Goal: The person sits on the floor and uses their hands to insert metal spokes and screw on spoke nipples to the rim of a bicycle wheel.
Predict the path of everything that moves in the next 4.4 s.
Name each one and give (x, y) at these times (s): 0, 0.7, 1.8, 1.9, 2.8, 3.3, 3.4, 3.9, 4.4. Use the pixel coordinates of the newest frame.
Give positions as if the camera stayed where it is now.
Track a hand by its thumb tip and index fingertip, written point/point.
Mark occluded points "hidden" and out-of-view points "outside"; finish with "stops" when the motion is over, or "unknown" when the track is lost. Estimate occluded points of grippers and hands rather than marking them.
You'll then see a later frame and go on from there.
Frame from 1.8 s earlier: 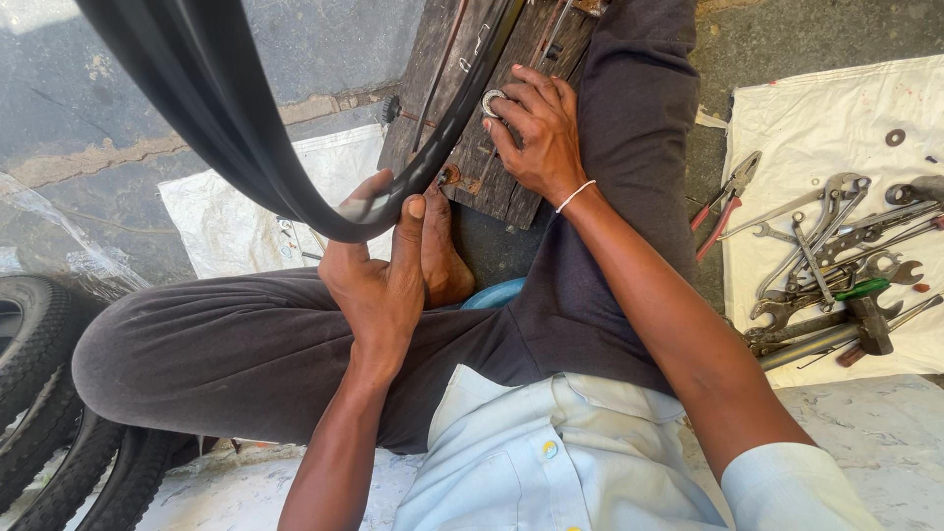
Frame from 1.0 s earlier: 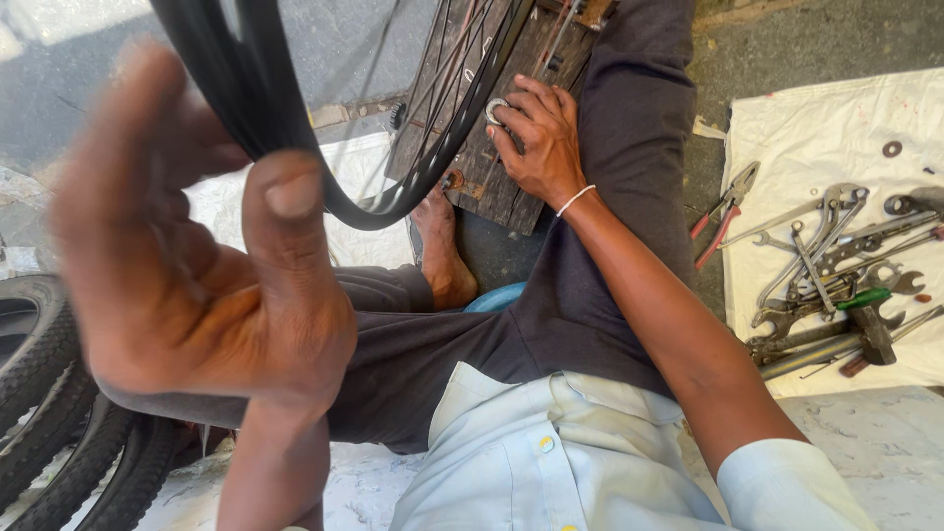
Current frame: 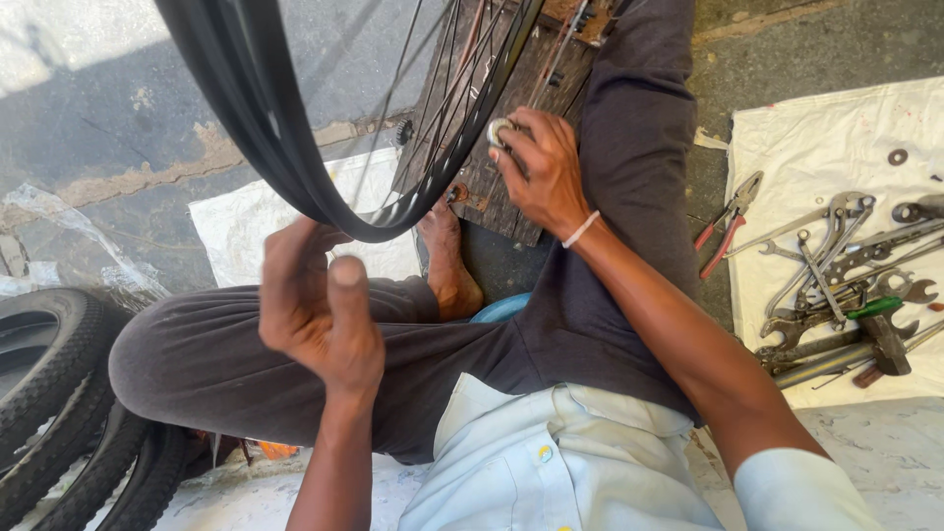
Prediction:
black spoked bicycle wheel: (361, 89) outside outside hidden (337, 88) (323, 92) stops
round metal spoke wrench: (501, 133) (344, 77) outside outside hidden hidden hidden hidden hidden
left hand: (366, 252)/(327, 213) (358, 169)/(283, 70) (324, 26)/outside unknown
right hand: (491, 151)/(496, 131) (341, 123)/(282, 14) outside outside (506, 104)/(531, 145) stops

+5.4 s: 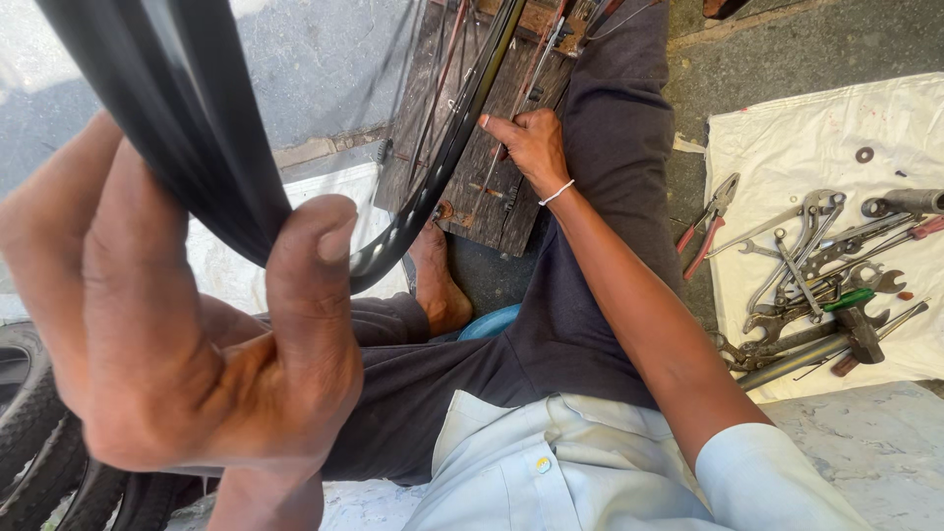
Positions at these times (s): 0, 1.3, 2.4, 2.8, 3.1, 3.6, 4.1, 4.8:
black spoked bicycle wheel: hidden (355, 92) hidden hidden outside outside outside outside
round metal spoke wrench: hidden (460, 184) (316, 63) outside (585, 103) (547, 160) (556, 159) hidden
left hand: (330, 224)/(209, 137) (411, 280)/(342, 233) (334, 176)/(234, 61) unknown
right hand: (484, 119)/(506, 151) (462, 211)/(472, 190) (286, 77)/outside outside (585, 112)/(581, 108) (544, 164)/(548, 167) (544, 162)/(550, 164) (556, 166)/(562, 163)

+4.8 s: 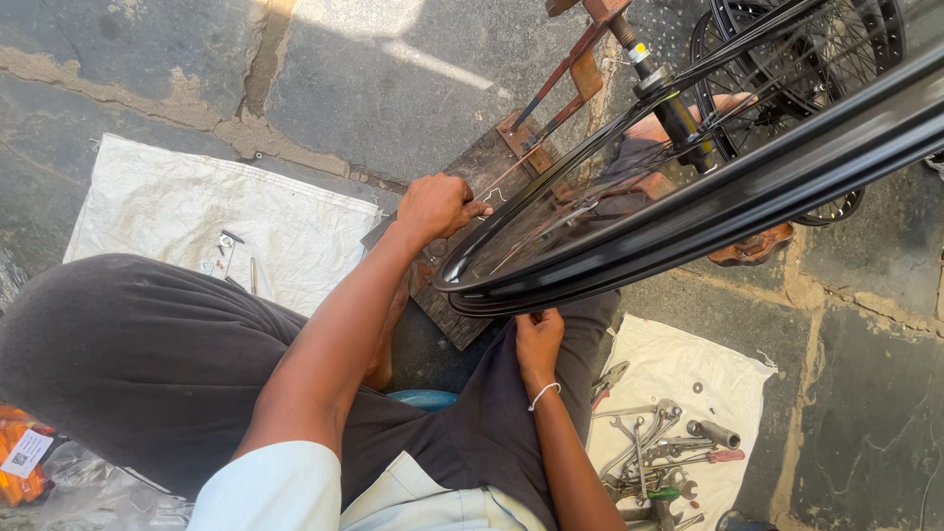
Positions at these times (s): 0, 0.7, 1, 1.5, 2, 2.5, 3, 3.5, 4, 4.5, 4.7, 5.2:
black spoked bicycle wheel: (686, 148) (692, 147) (695, 143) (676, 142) (664, 151) (698, 173) (715, 167) (712, 174) (725, 178) (724, 189) stops
round metal spoke wrench: hidden hidden hidden (467, 321) (463, 322) (542, 390) (490, 354) (482, 351) (475, 348) (468, 345) (468, 353) (459, 325)
right hand: (518, 299)/(520, 299) (521, 299)/(524, 297) (503, 313)/(503, 292) (442, 292)/(455, 282) (444, 292)/(454, 285) (496, 357)/(531, 379) (459, 319)/(494, 363) (458, 300)/(460, 294) (443, 291)/(454, 277) (436, 309)/(472, 343) (445, 320)/(478, 357) (441, 302)/(450, 298)

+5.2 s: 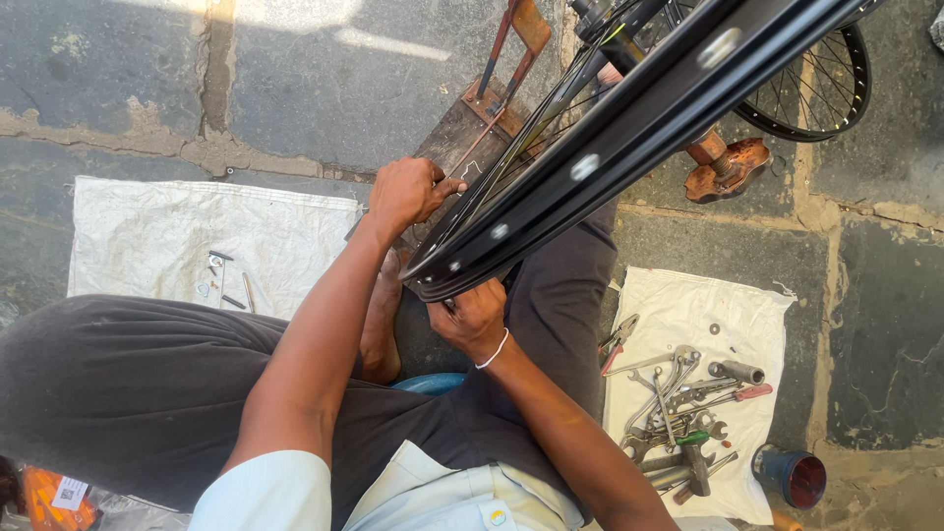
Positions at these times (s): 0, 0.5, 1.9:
black spoked bicycle wheel: (619, 111) (596, 112) (725, 44)
round metal spoke wrench: (448, 304) (474, 296) (573, 109)
left hand: (466, 184)/(440, 190) (461, 187)/(436, 191) (562, 92)/(553, 70)
right hand: (427, 284)/(434, 279) (453, 291)/(470, 284) (544, 104)/(583, 80)

